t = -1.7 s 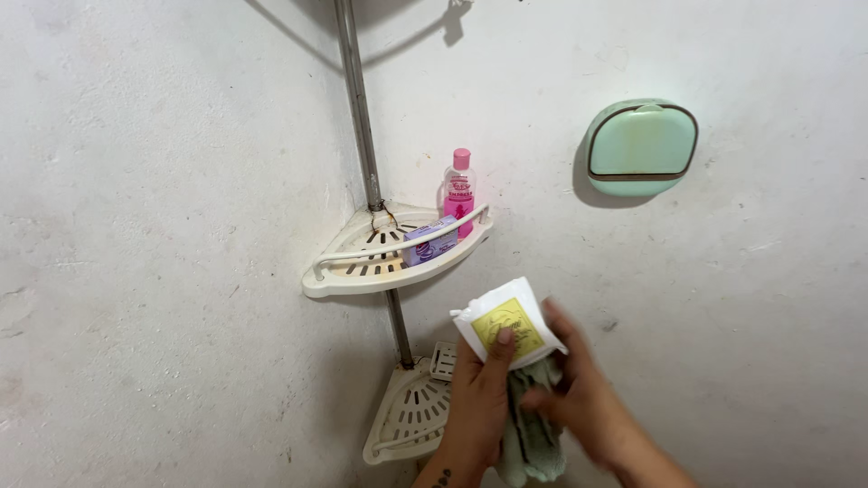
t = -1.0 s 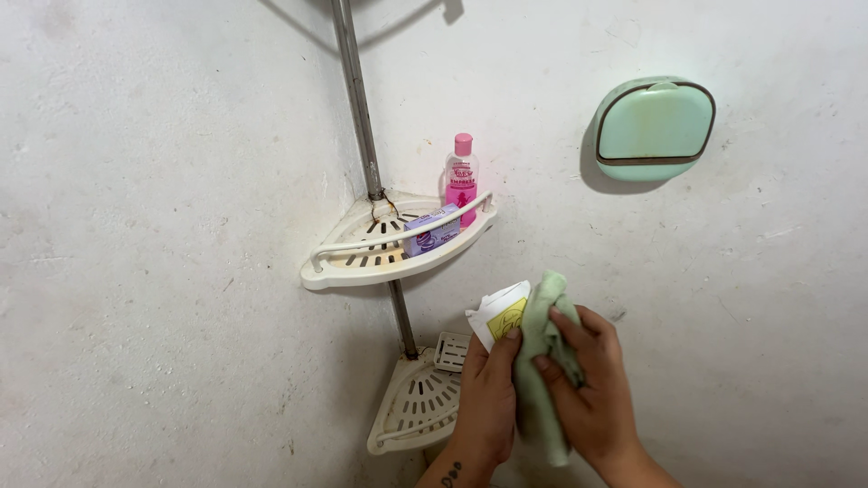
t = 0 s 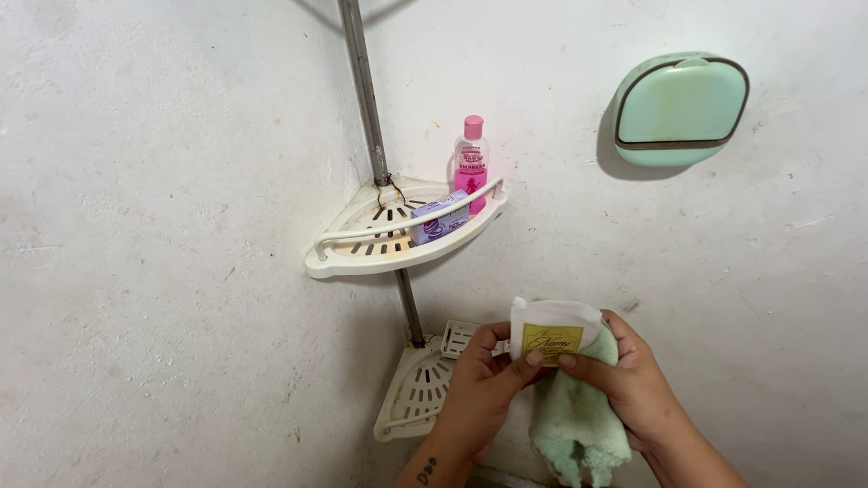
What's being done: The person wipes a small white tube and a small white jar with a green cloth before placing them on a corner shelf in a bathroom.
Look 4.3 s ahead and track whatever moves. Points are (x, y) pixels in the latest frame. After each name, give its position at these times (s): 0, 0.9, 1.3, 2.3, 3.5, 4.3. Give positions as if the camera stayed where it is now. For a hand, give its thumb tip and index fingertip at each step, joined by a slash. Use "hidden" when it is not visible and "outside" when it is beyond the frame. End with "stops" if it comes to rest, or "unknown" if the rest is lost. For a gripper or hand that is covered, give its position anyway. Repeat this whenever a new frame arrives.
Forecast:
white packet with yellow label: (553, 333) (511, 339) (505, 330) (517, 363) (531, 346) (492, 315)
green cloth: (580, 411) (582, 365) (556, 393) (595, 359) (594, 422) (574, 331)
left hand: (536, 350)/(530, 332) (499, 364)/(483, 339) (504, 376)/(503, 356) (517, 395)/(509, 382) (514, 382)/(462, 331) (499, 344)/(484, 330)
right hand: (564, 358)/(565, 324) (589, 322)/(592, 309) (553, 394)/(529, 356) (595, 342)/(571, 340) (561, 341)/(560, 371) (529, 357)/(525, 343)

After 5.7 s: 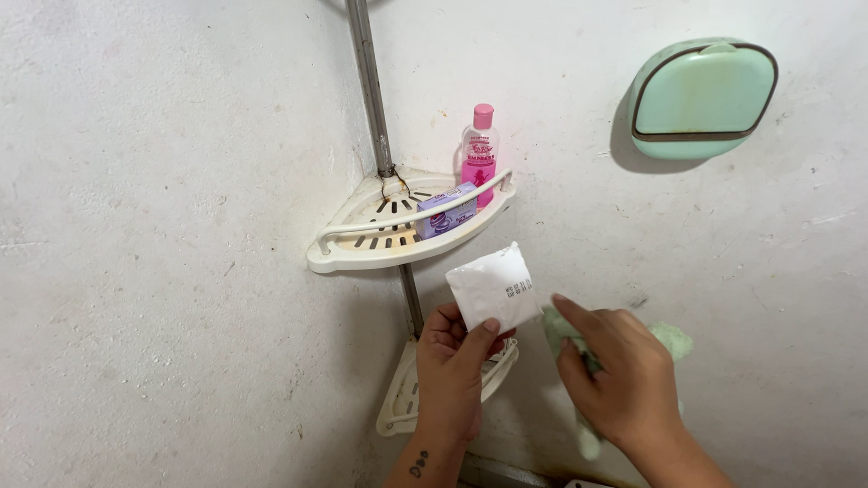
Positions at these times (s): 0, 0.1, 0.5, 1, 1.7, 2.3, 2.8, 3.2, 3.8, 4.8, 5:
white packet with yellow label: (494, 290) (492, 284) (523, 272) (506, 271) (492, 280) (515, 291) (501, 318) (516, 306) (474, 317) (402, 138) (413, 142)
green cloth: (597, 350) (584, 333) (584, 324) (578, 318) (570, 320) (563, 306) (569, 293) (567, 408) (564, 365) (593, 425) (596, 421)
left hand: (490, 317)/(481, 303) (493, 313)/(481, 302) (517, 299)/(503, 292) (504, 300)/(491, 293) (491, 301)/(480, 293) (518, 334)/(507, 311) (512, 345)/(500, 322) (495, 321)/(495, 297) (490, 333)/(475, 309) (396, 159)/(382, 151) (401, 165)/(381, 146)
right hand: (569, 343)/(558, 295) (565, 349)/(566, 318) (535, 355)/(532, 340) (536, 353)/(538, 349) (512, 350)/(515, 339) (517, 326)/(524, 328) (543, 302)/(543, 302) (545, 329)/(535, 313) (556, 317)/(560, 300) (581, 380)/(578, 369) (585, 383)/(584, 375)

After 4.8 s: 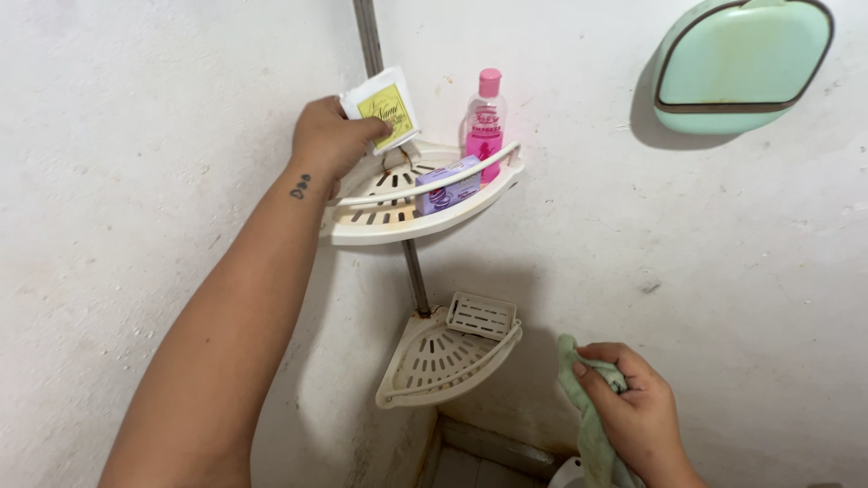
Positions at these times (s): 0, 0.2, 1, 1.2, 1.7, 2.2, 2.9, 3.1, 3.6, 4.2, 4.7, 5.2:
white packet with yellow label: (381, 111) (398, 115) (432, 158) (435, 159) (440, 159) stops
green cloth: (591, 413) (594, 409) (603, 412) (599, 411) (598, 417) (601, 417) (613, 413) (639, 381) (791, 149) (762, 204) (733, 224) (700, 215)
mint green soap holder lid: (742, 56) (742, 56) (742, 56) (742, 56) (742, 56) (742, 56) (742, 56) (742, 56) (764, 63) (742, 88) (773, 82) (758, 95)
peach soap bar: hidden hidden hidden hidden hidden hidden hidden hidden hidden (747, 56) (756, 61) (746, 86)
left hand: (389, 131)/(376, 121) (397, 137)/(377, 116) (429, 175)/(417, 174) (423, 170)/(416, 157) (454, 151)/(423, 157) (446, 112)/(418, 147) (483, 80)/(454, 86) (582, 110)/(585, 66) (707, 108)/(742, 8) (702, 134)/(717, 116) (739, 75)/(741, 35) (730, 88)/(718, 82)
right hand: (581, 367)/(579, 356) (586, 371)/(585, 362) (594, 372)/(592, 362) (590, 368)/(589, 355) (586, 369)/(586, 357) (589, 374)/(586, 362) (605, 367)/(603, 357) (647, 327)/(649, 309) (845, 105)/outside (842, 146)/(865, 143) (790, 168)/(816, 152) (753, 126)/(761, 109)

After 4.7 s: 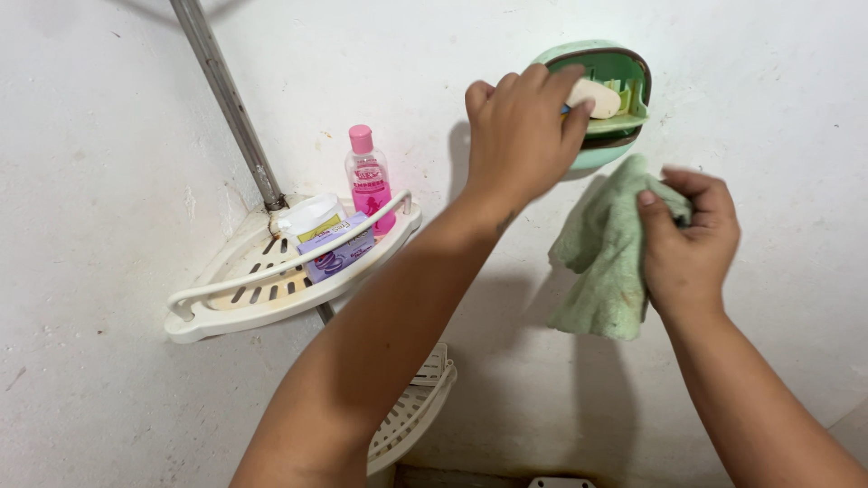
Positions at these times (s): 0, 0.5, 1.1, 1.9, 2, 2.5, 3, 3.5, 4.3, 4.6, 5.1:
green cloth: (608, 248) (577, 243) (598, 229) (629, 179) (618, 173) (592, 153) (579, 137) (603, 147) (591, 204) (641, 206) (609, 221)
mint green soap holder lid: (606, 123) (595, 135) (587, 109) (575, 95) stops
peach soap bar: (595, 98) (594, 119) hidden hidden hidden hidden hidden hidden hidden hidden hidden
left hand: (584, 111)/(578, 73) (580, 122)/(570, 116) (545, 122)/(524, 115) (518, 112)/(522, 73) (520, 110)/(523, 72) (514, 116)/(510, 104) (527, 108)/(517, 104) (526, 110)/(515, 107) (530, 108)/(519, 105) (527, 111)/(517, 108) (524, 110)/(508, 102)
right hand: (643, 192)/(661, 175) (606, 156)/(610, 140) (639, 146)/(668, 116) (545, 133)/(542, 109) (564, 119)/(553, 92) (540, 50)/(517, 34) (599, 123)/(592, 76) (589, 105)/(568, 66) (563, 184)/(541, 148) (611, 183)/(588, 155) (547, 198)/(520, 170)

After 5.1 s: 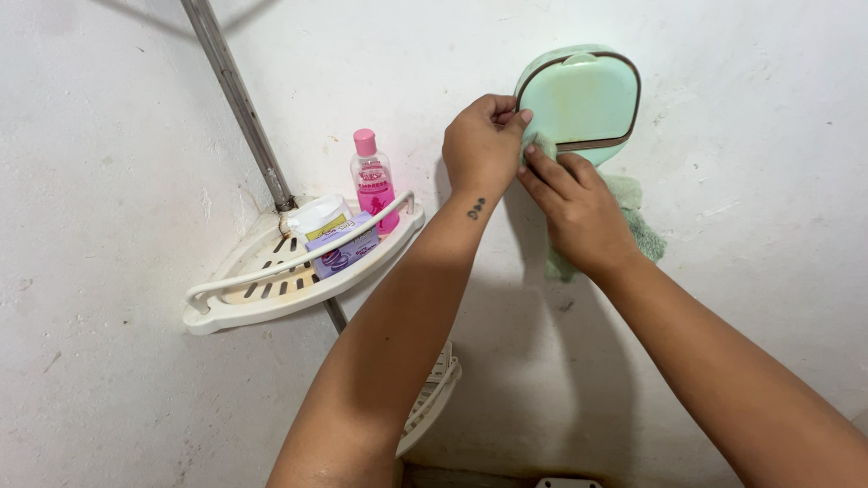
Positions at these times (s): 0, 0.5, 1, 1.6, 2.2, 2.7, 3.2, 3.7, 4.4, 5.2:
green cloth: (608, 217) (540, 209) (530, 163) (541, 145) (566, 207) (649, 75) (606, 161) (584, 173) (628, 171) (626, 175)
left hand: (526, 113)/(511, 105) (513, 134)/(486, 110) (524, 132)/(509, 104) (534, 116)/(516, 81) (528, 131)/(543, 132) (525, 111)/(523, 92) (540, 107)/(524, 88) stops
right hand: (548, 196)/(522, 169) (557, 160)/(545, 132) (575, 137)/(559, 88) (577, 140)/(560, 92) (543, 157)/(539, 109) (526, 91)/(527, 67) (631, 70)/(628, 59) (597, 164)/(585, 141) (591, 180)/(575, 163) (630, 165)/(618, 145)

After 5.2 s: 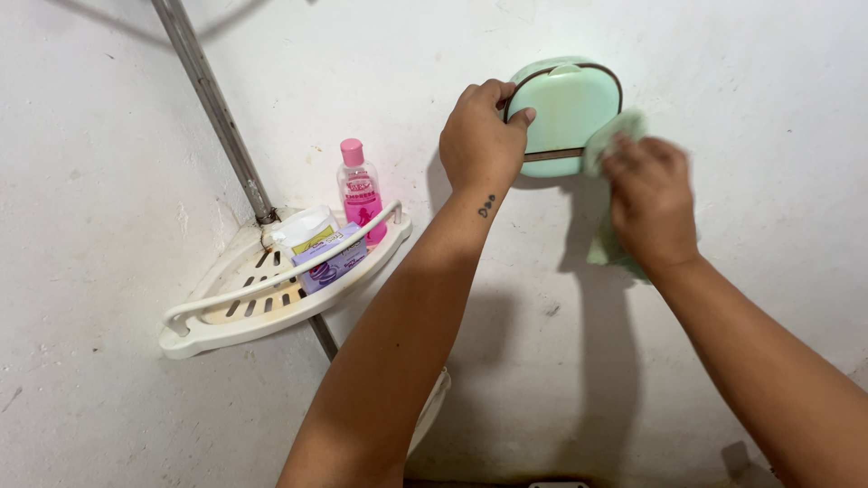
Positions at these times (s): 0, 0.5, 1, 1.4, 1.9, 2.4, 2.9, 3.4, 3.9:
green cloth: (613, 183) (597, 174) (574, 164) (561, 141) (581, 207) (583, 137) (562, 140) (550, 158) (556, 171)
left hand: (530, 113)/(515, 97) (530, 114)/(512, 99) (523, 118)/(505, 93) (505, 130)/(500, 120) (507, 128)/(498, 118) (506, 136)/(498, 121) (505, 133)/(503, 132) stops
right hand: (616, 173)/(605, 154) (599, 183)/(584, 154) (581, 183)/(555, 166) (541, 132)/(512, 104) (612, 151)/(596, 112) (558, 136)/(520, 103) (551, 137)/(530, 95) (566, 144)/(537, 104) (564, 151)/(541, 110)

